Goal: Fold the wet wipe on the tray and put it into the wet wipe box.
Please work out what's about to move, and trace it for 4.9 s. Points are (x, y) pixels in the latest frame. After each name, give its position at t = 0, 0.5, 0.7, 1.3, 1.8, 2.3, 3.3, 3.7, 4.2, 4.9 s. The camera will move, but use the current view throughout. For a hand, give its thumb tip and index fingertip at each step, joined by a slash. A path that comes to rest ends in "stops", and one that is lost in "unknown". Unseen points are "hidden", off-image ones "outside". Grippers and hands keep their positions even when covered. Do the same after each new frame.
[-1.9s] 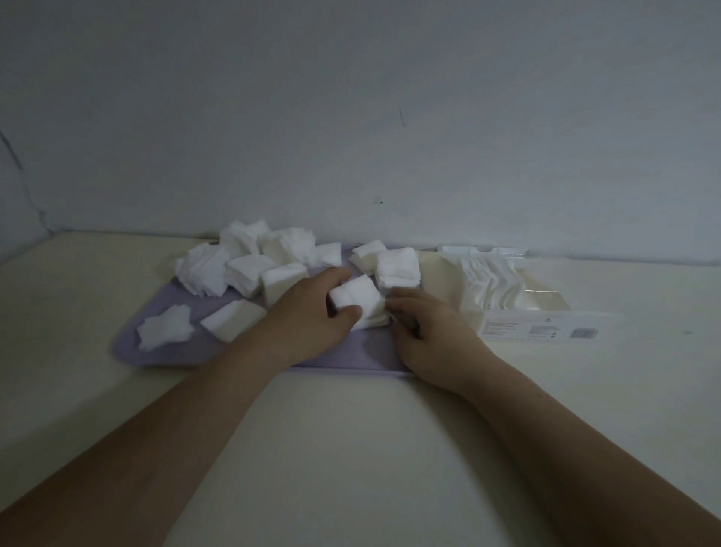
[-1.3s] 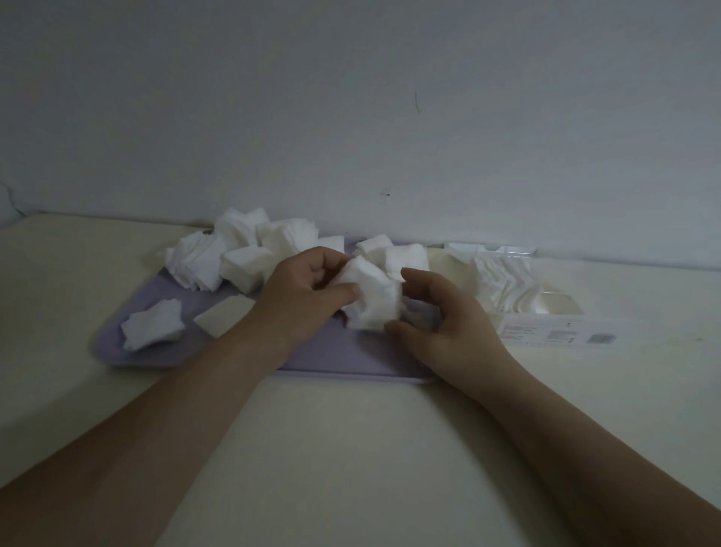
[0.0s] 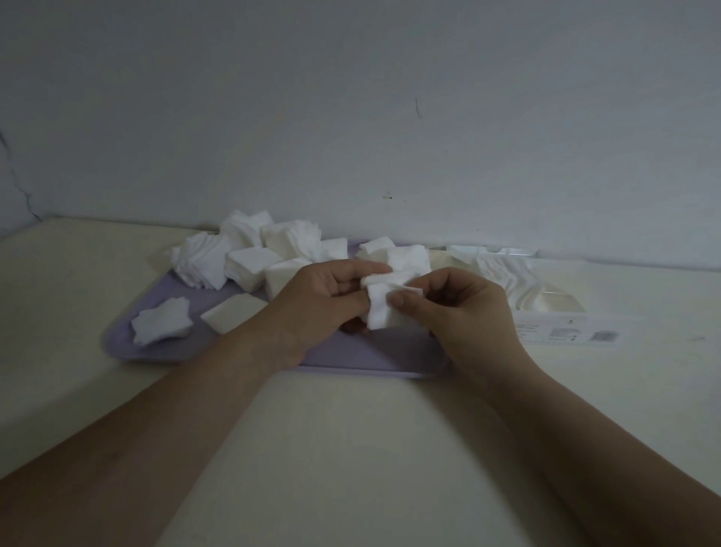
stack of white wipes: (390, 298) (396, 295) (400, 292) (403, 296) (398, 306) (400, 298) (393, 292) (392, 315) (391, 302) (383, 294)
left hand: (376, 293)/(388, 274) (373, 287)/(389, 274) (375, 289)/(386, 273) (373, 274)/(385, 283) (377, 292)/(388, 293) (390, 291)/(384, 290) (374, 317)/(375, 275) (377, 319)/(386, 307) (379, 316)/(374, 289) (391, 307)/(384, 297)
right hand: (396, 297)/(413, 302) (402, 290)/(406, 262) (407, 287)/(408, 248) (413, 299)/(403, 264) (412, 298)/(396, 272) (415, 288)/(414, 263) (420, 294)/(422, 276) (414, 311)/(403, 290) (398, 318)/(396, 289) (398, 287)/(387, 288)

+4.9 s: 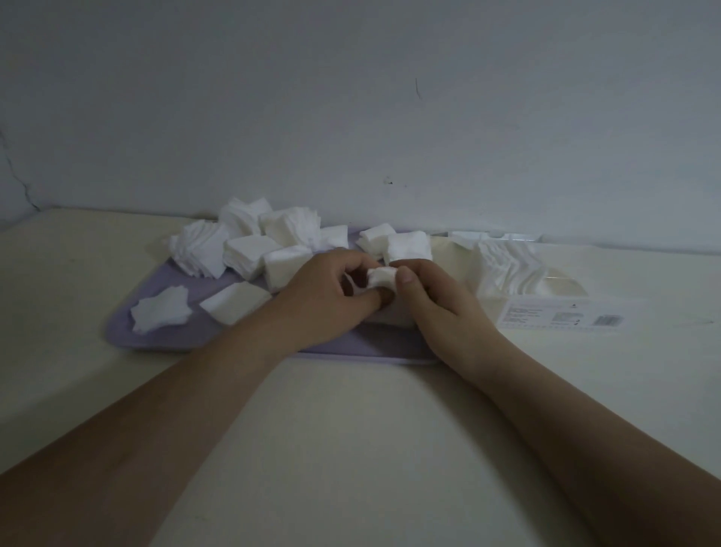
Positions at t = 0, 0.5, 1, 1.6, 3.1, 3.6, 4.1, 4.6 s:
stack of white wipes: (384, 280) (487, 224) (530, 266) (520, 270) hidden hidden hidden hidden
thick stack of white wipes: (408, 246) hidden hidden hidden (404, 268) (401, 272) (397, 284) (395, 279)
left hand: (391, 293)/(385, 283) (466, 218)/(466, 217) (516, 276)/(518, 262) (466, 236)/(466, 232) (395, 278)/(396, 236) (396, 275)/(391, 275) (385, 258)/(388, 269) (369, 251)/(368, 261)
right hand: (399, 271)/(388, 273) (500, 214)/(498, 223) (570, 263)/(571, 265) (574, 241)/(575, 264) (411, 271)/(410, 269) (413, 277)/(407, 245) (411, 280)/(406, 251) (414, 273)/(415, 267)

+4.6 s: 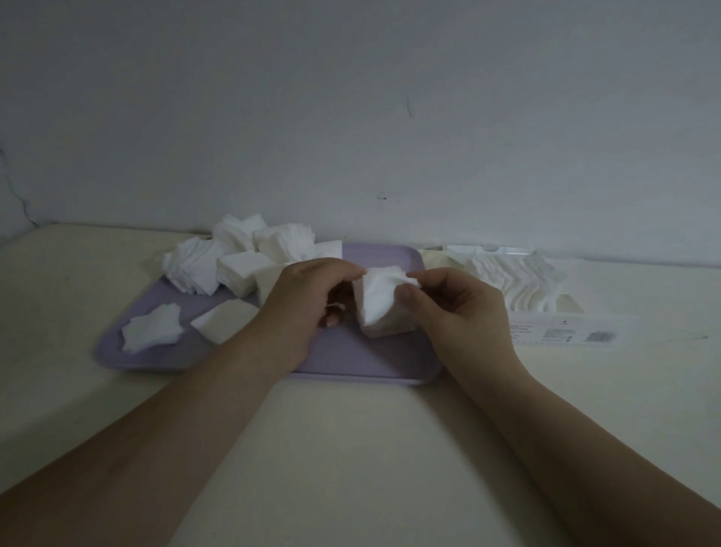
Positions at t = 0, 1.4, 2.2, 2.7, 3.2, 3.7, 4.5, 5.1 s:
thick stack of white wipes: (385, 297) (387, 295) (393, 301) (393, 300) (397, 297) (392, 299) (399, 303) (395, 314)
left hand: (360, 268)/(358, 279) (378, 286)/(361, 274) (382, 288)/(367, 286) (387, 292)/(376, 285) (380, 285)/(372, 273) (384, 292)/(377, 271) (372, 292)/(363, 301) (368, 309)/(378, 298)
right hand: (405, 290)/(405, 284) (411, 277)/(403, 282) (421, 284)/(410, 273) (421, 284)/(412, 271) (430, 287)/(416, 270) (424, 286)/(407, 268) (435, 292)/(425, 263) (425, 297)/(414, 274)

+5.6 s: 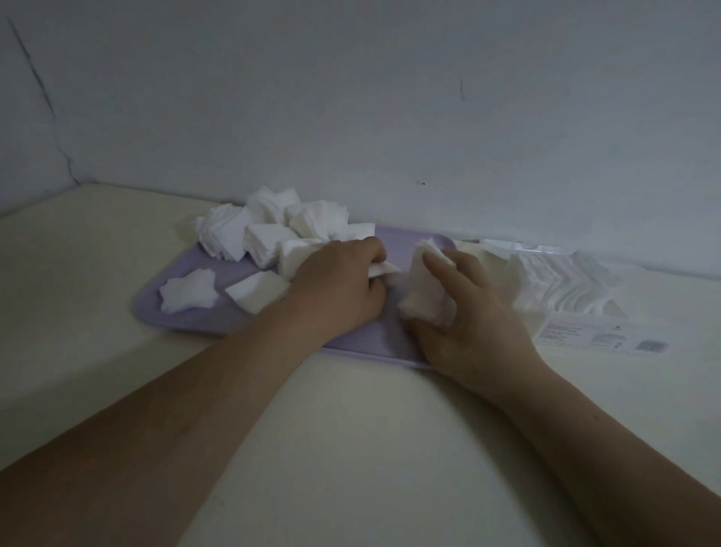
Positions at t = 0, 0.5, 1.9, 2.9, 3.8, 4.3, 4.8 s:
thick stack of white wipes: (426, 288) (439, 277) (433, 264) stops
thin stack of white wipes: (383, 270) (385, 226) (431, 260) (418, 273) (424, 282) (420, 283) (424, 289)
left hand: (381, 275)/(382, 264) (369, 212)/(377, 217) (432, 260)/(410, 256) (397, 269)/(404, 265) (413, 308)/(401, 292) (408, 300)/(405, 285) (406, 304)/(409, 296)
right hand: (411, 316)/(426, 253) (461, 264)/(464, 244) (453, 273)/(446, 249) (454, 278)/(457, 252) (441, 302)/(429, 260) (445, 325)/(427, 281) (435, 307)/(435, 251)

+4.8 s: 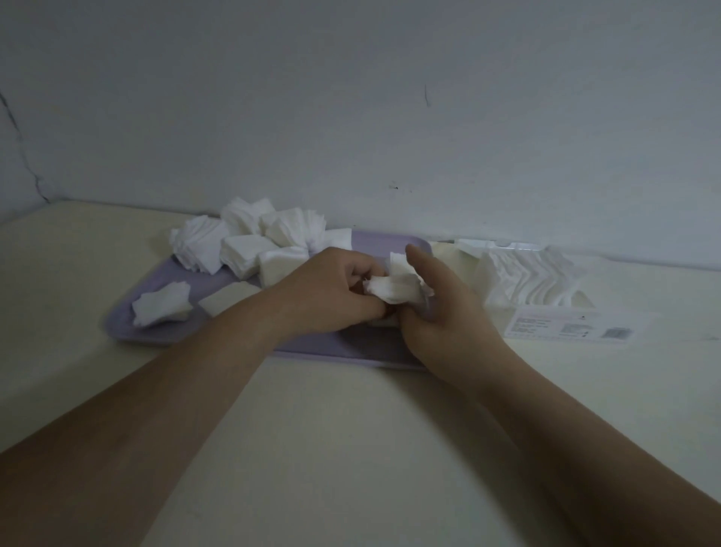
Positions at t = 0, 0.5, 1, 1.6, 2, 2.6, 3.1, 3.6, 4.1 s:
thick stack of white wipes: (399, 264) (399, 264) (399, 264) (381, 276) (370, 277) (375, 303) (391, 304) (384, 289) (384, 283)
thin stack of white wipes: (397, 290) (395, 294) (451, 256) (431, 269) (426, 272) (451, 251) (418, 264) (400, 274) (393, 278)
left hand: (381, 306)/(384, 298) (376, 266)/(373, 293) (379, 266)/(389, 252) (370, 280)/(364, 263) (361, 286)/(370, 255) (367, 307)/(379, 289) (375, 314)/(382, 286) (379, 301)/(376, 276) (386, 302)/(377, 285)
right hand: (409, 308)/(407, 252) (404, 306)/(398, 267) (454, 280)/(462, 242) (439, 286)/(434, 262) (428, 279)/(436, 258) (457, 261)/(465, 231) (422, 279)/(432, 256) (406, 285)/(406, 265) (404, 304)/(386, 253)

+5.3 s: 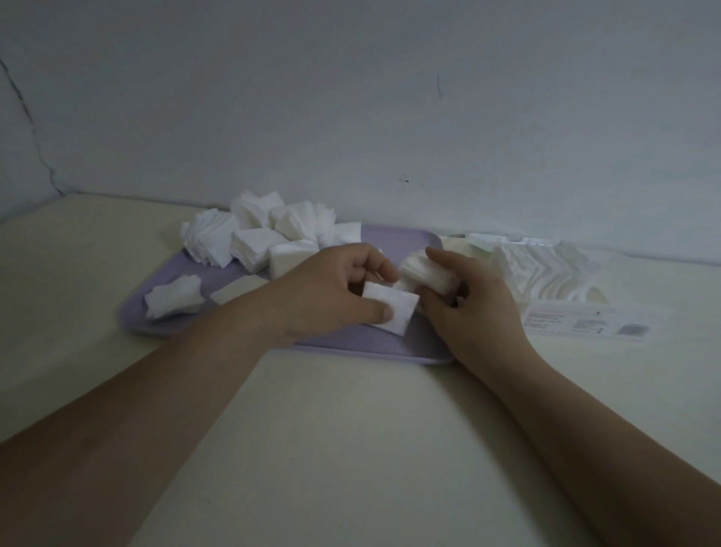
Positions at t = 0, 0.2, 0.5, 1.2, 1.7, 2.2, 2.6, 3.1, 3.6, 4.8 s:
thick stack of white wipes: (426, 275) (412, 282) (409, 284) (406, 291) (408, 277) (512, 204) (676, 219) (624, 257) (601, 272) hidden
thin stack of white wipes: (430, 272) (416, 276) (413, 279) (407, 288) (409, 274) (516, 200) (680, 216) (626, 256) (604, 272) hidden
left hand: (385, 317)/(390, 286) (393, 312)/(391, 286) (388, 308)/(383, 292) (406, 321)/(402, 282) (397, 295)/(394, 269) (496, 209)/(491, 201) (617, 227)/(612, 216) (582, 273)/(597, 279) (584, 276)/(584, 268) (395, 301)/(379, 311)
right hand: (425, 290)/(429, 248) (407, 299)/(416, 255) (408, 300)/(411, 263) (420, 319)/(404, 262) (412, 297)/(407, 257) (525, 213)/(517, 225) (681, 221)/(688, 236) (619, 260)/(638, 262) (602, 276)/(605, 256) (495, 288)/(484, 280)

